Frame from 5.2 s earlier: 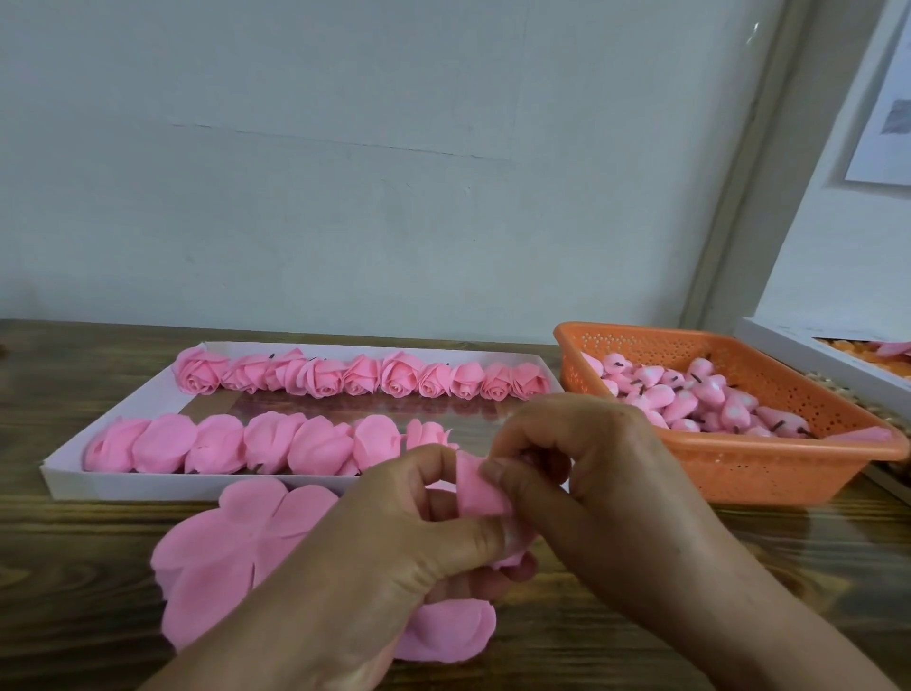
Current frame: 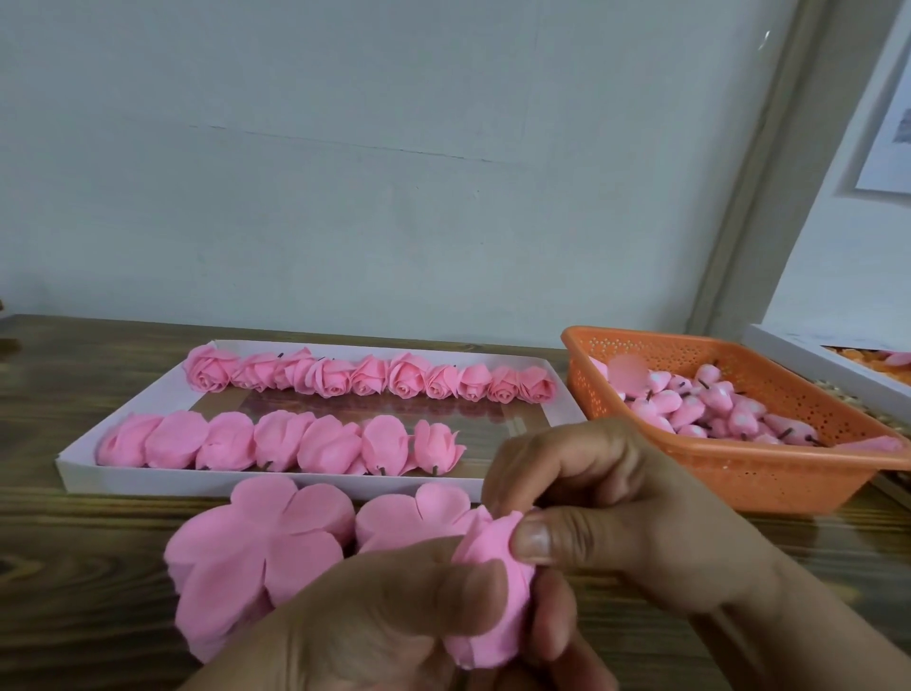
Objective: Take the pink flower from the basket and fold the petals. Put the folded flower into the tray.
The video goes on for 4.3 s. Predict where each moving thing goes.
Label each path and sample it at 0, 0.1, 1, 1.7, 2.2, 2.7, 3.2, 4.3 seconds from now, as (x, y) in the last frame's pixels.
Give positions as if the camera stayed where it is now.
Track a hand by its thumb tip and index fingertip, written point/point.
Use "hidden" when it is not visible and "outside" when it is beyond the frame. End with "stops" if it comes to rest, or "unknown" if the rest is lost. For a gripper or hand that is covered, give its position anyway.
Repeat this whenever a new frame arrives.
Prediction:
folded pink rose: (491, 591) (476, 617) hidden (390, 520) (388, 531) (390, 497) hidden (531, 386)
right hand: (500, 546)/(500, 537) (480, 554)/(500, 550) (437, 507)/(431, 476) (398, 546)/(408, 520) (381, 543)/(388, 496) (450, 584)/(450, 585) (507, 566)/(451, 439) (542, 373)/(547, 368)

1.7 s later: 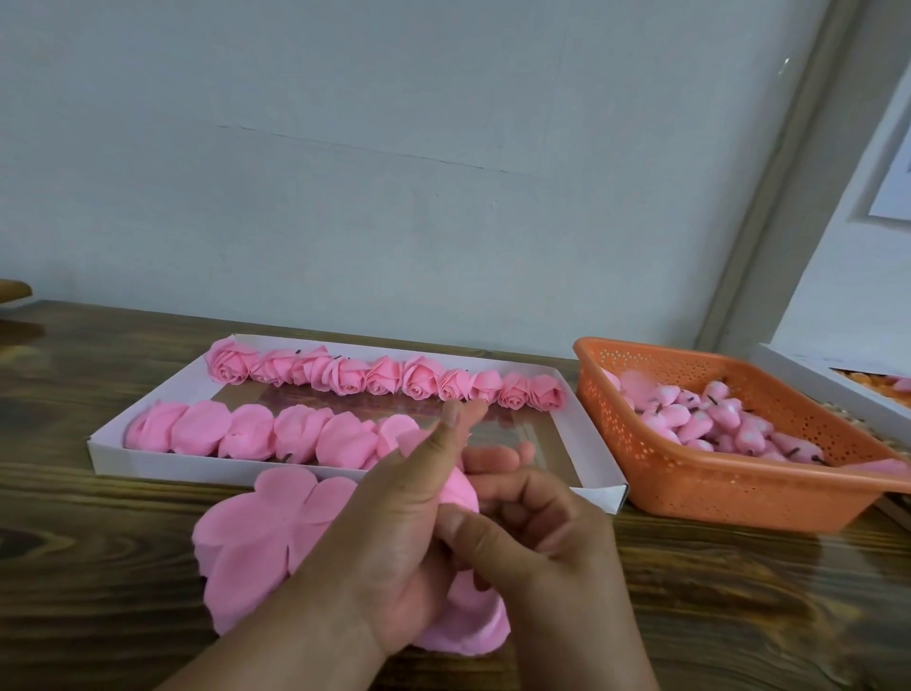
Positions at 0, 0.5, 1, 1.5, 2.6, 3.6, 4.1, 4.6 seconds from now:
folded pink rose: (457, 499) (458, 507) (461, 478) hidden (552, 394) (491, 460) (487, 461) (500, 466)
left hand: (461, 417)/(512, 416) (462, 411)/(495, 422) (529, 461)/(510, 360) (596, 549)/(503, 331) (398, 368)/(351, 317) (411, 402)/(377, 342) (411, 391)/(376, 338) (430, 432)/(437, 400)
right hand: (425, 536)/(435, 513) (409, 533)/(415, 490) (475, 575)/(472, 577) (535, 557)/(485, 436) (556, 381)/(562, 376) (494, 448)/(488, 446) (491, 447)/(486, 451) (532, 406)/(514, 408)

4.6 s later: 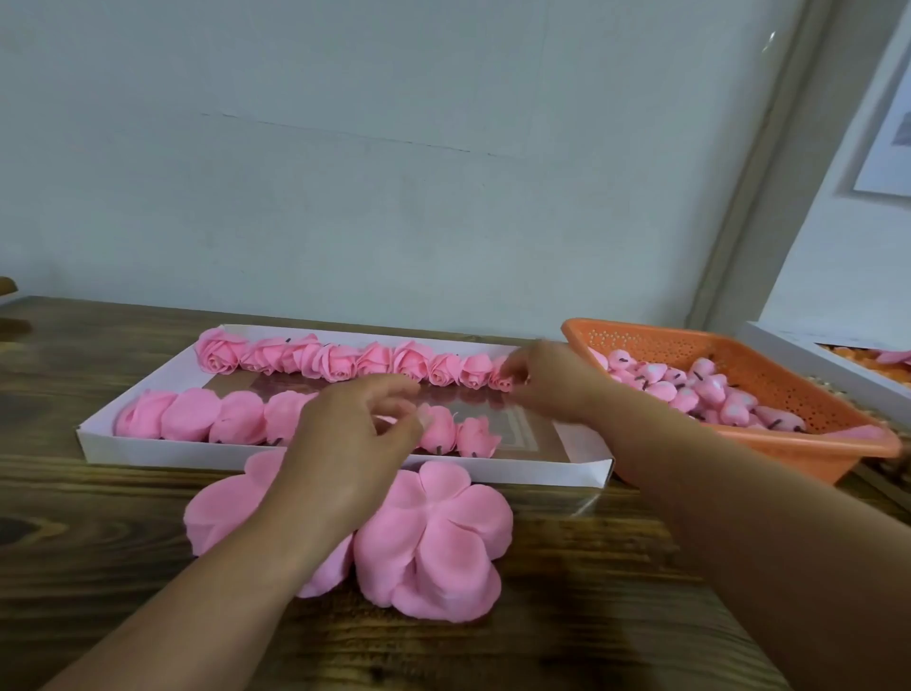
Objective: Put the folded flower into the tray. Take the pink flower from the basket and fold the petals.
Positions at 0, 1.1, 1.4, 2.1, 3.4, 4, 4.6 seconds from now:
pink five-petal sheet: (434, 519) (444, 519) (448, 485) (467, 444) (474, 365) (462, 390) (472, 398)
pink foam bud with stem: hidden hidden hidden (647, 291) (516, 374) (509, 401) (504, 408)
left hand: (418, 410)/(423, 379) (451, 466)/(450, 482) (456, 421)/(452, 425) (449, 399)/(468, 402) (448, 341)/(487, 360) (433, 374)/(457, 377) (449, 381)/(470, 387)
right hand: (520, 385)/(503, 388) (685, 428)/(689, 390) (684, 427)/(693, 380) (637, 284)/(629, 292) (502, 377)/(507, 386) (505, 407)/(491, 396) (494, 417)/(490, 400)

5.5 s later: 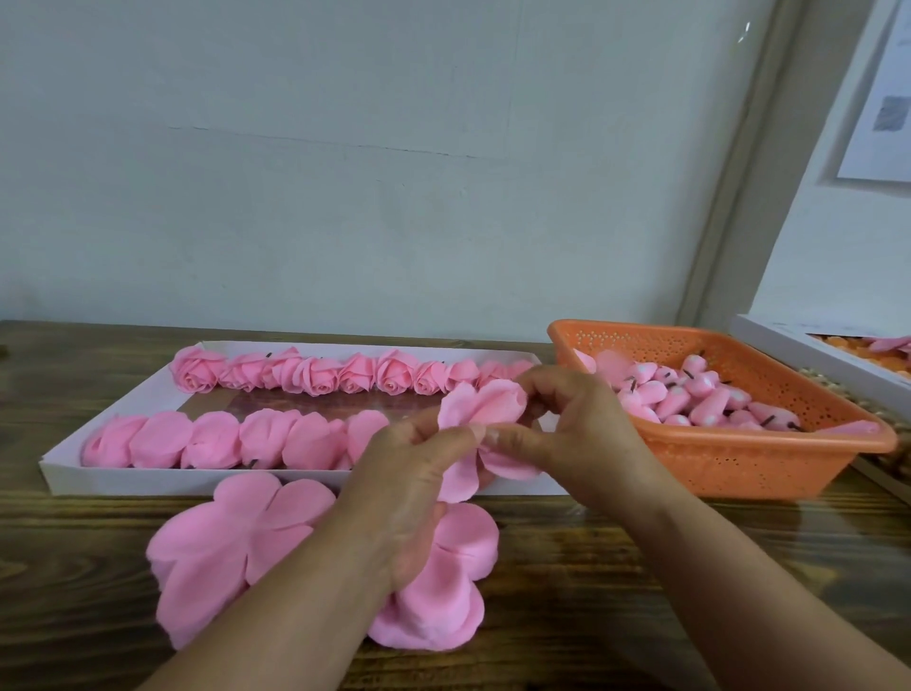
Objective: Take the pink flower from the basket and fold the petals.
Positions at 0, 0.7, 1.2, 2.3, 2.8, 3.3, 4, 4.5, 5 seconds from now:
pink five-petal sheet: (481, 432) (469, 426) (477, 441) (491, 458) (491, 466) (482, 464) (475, 460) (474, 465) (468, 486)
pink foam bud with stem: (498, 436) (474, 420) (475, 429) (478, 448) (489, 448) (486, 443) hidden hidden hidden
left hand: (483, 430)/(486, 417) (467, 403)/(475, 413) (473, 412)/(491, 434) (463, 430)/(491, 446) (469, 438)/(499, 466) (489, 445)/(510, 451) (477, 425)/(492, 438) (451, 423)/(466, 434) (455, 427)/(468, 452)
right hand: (476, 433)/(500, 418) (480, 418)/(491, 416) (477, 419)/(490, 406) (482, 432)/(475, 440) (486, 427)/(494, 419) (503, 442)/(493, 435) (481, 430)/(471, 426) (490, 421)/(475, 426) (480, 453)/(460, 454)

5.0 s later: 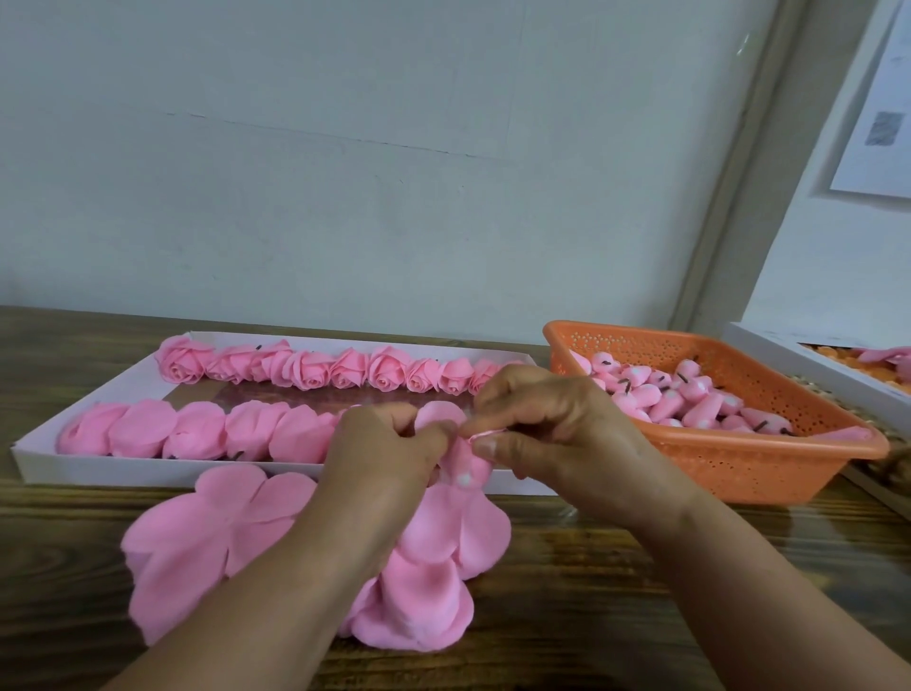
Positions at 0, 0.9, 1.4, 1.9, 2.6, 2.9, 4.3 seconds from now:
pink five-petal sheet: (460, 482) (477, 487) (480, 494) (493, 472) (487, 481) (490, 477) (487, 492)
left hand: (448, 423)/(461, 448) (455, 394)/(497, 442) (496, 463)/(507, 452) (495, 424)/(495, 447) (459, 428)/(480, 449) (454, 404)/(487, 429) (507, 446)/(517, 452)
right hand: (474, 448)/(453, 448) (483, 431)/(489, 434) (488, 424)/(484, 412) (522, 408)/(513, 406) (497, 422)/(477, 435) (497, 414)/(488, 428) (483, 434)/(483, 435)

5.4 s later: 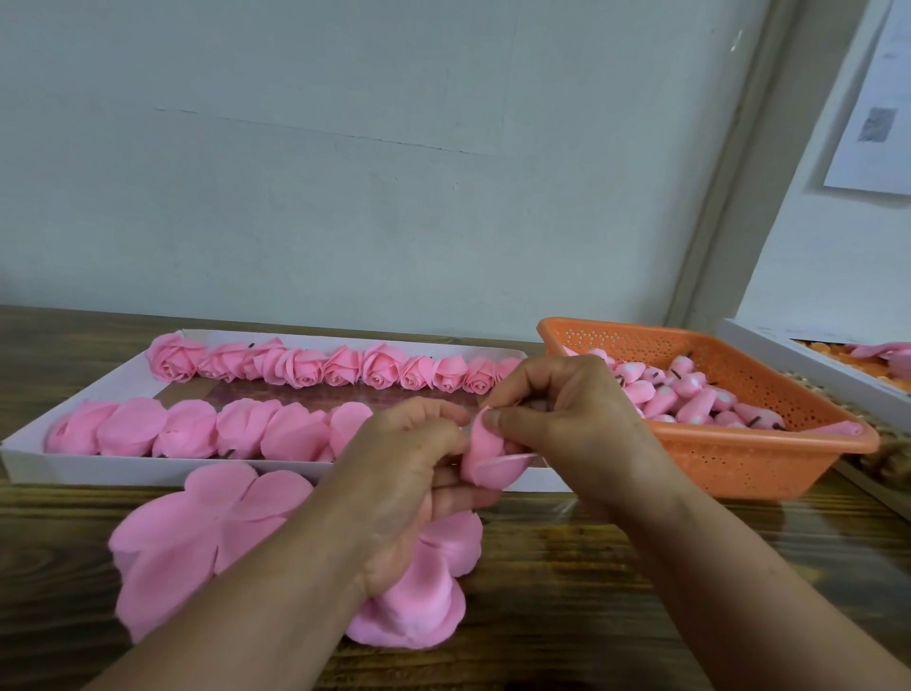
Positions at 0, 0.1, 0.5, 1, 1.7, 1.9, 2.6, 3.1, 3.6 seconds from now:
pink five-petal sheet: (491, 453) (490, 457) (489, 448) (487, 449) (472, 441) (471, 467) (475, 417) stops
left hand: (472, 440)/(494, 427) (475, 448)/(485, 439) (484, 444)/(485, 432) (484, 457)/(510, 436) (489, 448)/(493, 427) (482, 443)/(480, 434) (484, 423)/(504, 408) (473, 400)/(493, 402) (472, 392)/(463, 389)
right hand: (481, 417)/(485, 420) (482, 419)/(486, 422) (483, 403)/(491, 412) (511, 434)/(477, 387) (480, 436)/(458, 424) (467, 495)/(457, 428) (462, 426)/(481, 433) (465, 413)/(482, 423) (477, 380)/(496, 405)

